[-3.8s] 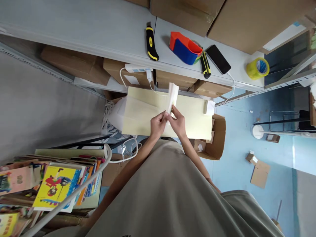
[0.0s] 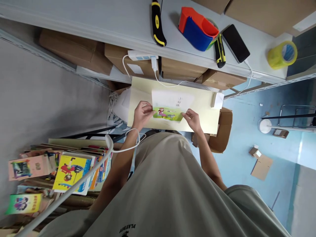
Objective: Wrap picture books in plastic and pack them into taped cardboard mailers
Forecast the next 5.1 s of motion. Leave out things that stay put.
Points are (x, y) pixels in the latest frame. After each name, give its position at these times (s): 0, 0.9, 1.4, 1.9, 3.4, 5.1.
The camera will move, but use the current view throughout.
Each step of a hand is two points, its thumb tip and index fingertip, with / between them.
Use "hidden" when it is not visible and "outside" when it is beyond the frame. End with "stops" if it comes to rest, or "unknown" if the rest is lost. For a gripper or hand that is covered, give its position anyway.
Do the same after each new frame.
white and green picture book: (170, 107) (155, 108) (145, 95) (146, 92) stops
roll of white foam wrap: (122, 105) (122, 105) (122, 105) (122, 105) hidden (131, 103)
translucent foam wrap sheet: (143, 108) (143, 108) (143, 108) (135, 115) (179, 115) (168, 107)
left hand: (159, 111)/(151, 107) (141, 107)/(140, 105) (133, 107)/(136, 107) (122, 115)/(122, 115) (163, 115)/(163, 116) (126, 109)/(122, 108)
right hand: (182, 113)/(181, 112) (162, 110)/(165, 110) (150, 97)/(152, 97) (156, 98)/(161, 100) (198, 109)/(201, 107) unknown

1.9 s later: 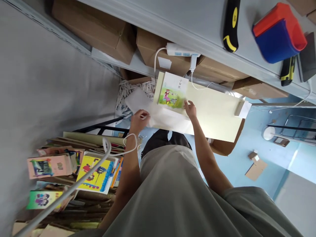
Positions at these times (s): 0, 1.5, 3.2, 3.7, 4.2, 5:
roll of white foam wrap: (137, 103) hidden (143, 96) (129, 102) (126, 105) (126, 105)
translucent foam wrap sheet: (165, 118) (202, 120) (190, 108) stops
left hand: (149, 116)/(149, 116) (191, 120)/(190, 122) (139, 102)/(135, 100) (124, 104)/(118, 101) unknown
right hand: (184, 100)/(185, 101) (224, 117)/(226, 115) unknown

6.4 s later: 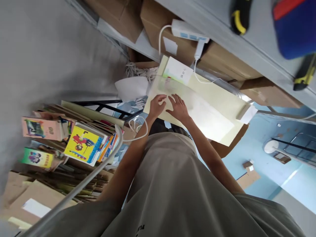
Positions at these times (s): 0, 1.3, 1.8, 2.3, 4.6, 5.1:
roll of white foam wrap: (132, 89) (129, 89) (122, 85) (125, 89) (130, 93) (130, 93)
translucent foam wrap sheet: (193, 109) (194, 106) (187, 104) (189, 110) (195, 112) (199, 115)
left hand: (162, 102)/(165, 97) (125, 89)/(128, 91) unknown
right hand: (166, 110)/(167, 97) (149, 90)/(151, 90) (144, 89)/(145, 90) (141, 97)/(143, 89) (263, 137)/(260, 136) (253, 139)/(252, 137)

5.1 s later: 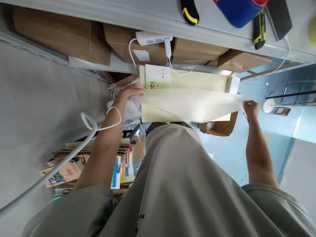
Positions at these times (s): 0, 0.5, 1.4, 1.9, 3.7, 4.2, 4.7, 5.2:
white and green picture book: (157, 78) (157, 78) (157, 78) (157, 78) (155, 76) (133, 81) (207, 105) (202, 106)
translucent foam wrap sheet: (193, 104) (191, 107) (174, 95) (176, 95) (199, 105) stops
left hand: (142, 94)/(142, 93) (145, 97)/(144, 99) (135, 98)/(131, 97) (140, 91)/(141, 93) (161, 83)/(155, 82) (136, 80)/(133, 80) (207, 107)/(201, 104) (198, 109)/(197, 109)
right hand: (246, 103)/(245, 102) (234, 102)/(233, 103) (137, 104)/(136, 104) (130, 129)/(136, 131) (203, 109)/(205, 106) (202, 109)/(204, 104) unknown

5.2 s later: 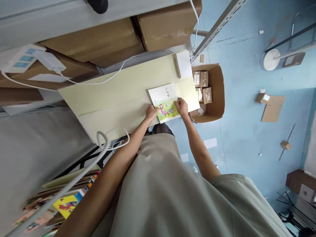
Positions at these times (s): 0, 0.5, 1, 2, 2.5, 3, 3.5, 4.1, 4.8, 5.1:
white and green picture book: (165, 103) (165, 103) (164, 104) (162, 101) (167, 102) (151, 100) (154, 106) stops
translucent foam wrap sheet: (133, 115) (135, 116) (136, 116) (142, 114) (137, 116) (124, 121) (150, 111) (157, 109) stops
slim black and yellow utility knife: (99, 5) (99, 5) (99, 5) (99, 5) (99, 5) (99, 5) (99, 5) (99, 5) (99, 5) outside
right hand: (174, 99)/(176, 99) (179, 99)/(180, 100) (180, 100)/(180, 101) (174, 102)/(175, 103) (176, 102)/(178, 102) (155, 110)/(154, 111) (164, 105)/(168, 102) (167, 103)/(169, 101) (99, 5)/outside outside

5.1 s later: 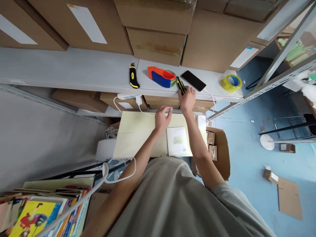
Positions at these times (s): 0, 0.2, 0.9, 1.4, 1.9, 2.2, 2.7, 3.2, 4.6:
slim black and yellow utility knife: (181, 86) (180, 116) (168, 136) (167, 137) (170, 159) (168, 157) (137, 132) (142, 112) (179, 84)
left hand: (171, 108)/(173, 110) (174, 122)/(174, 124) (163, 134)/(164, 134) (162, 132)/(163, 134) (162, 132)/(163, 133) (159, 136)/(161, 135) (137, 135)/(137, 135) (135, 118)/(139, 114) (189, 104)/(188, 104)
right hand: (181, 90)/(182, 87) (179, 121)/(182, 115) (169, 139)/(168, 133) (168, 141)/(167, 134) (171, 164)/(170, 156) (168, 161)/(169, 154) (137, 137)/(140, 132) (141, 118)/(145, 110) (188, 84)/(191, 74)

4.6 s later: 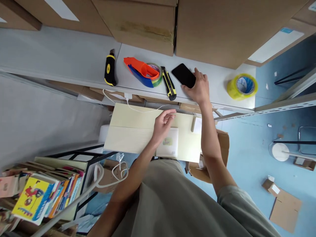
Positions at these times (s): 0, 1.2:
left hand: (175, 115)/(176, 112) (178, 121)/(179, 118)
right hand: (184, 83)/(191, 68) (194, 83)/(198, 63)

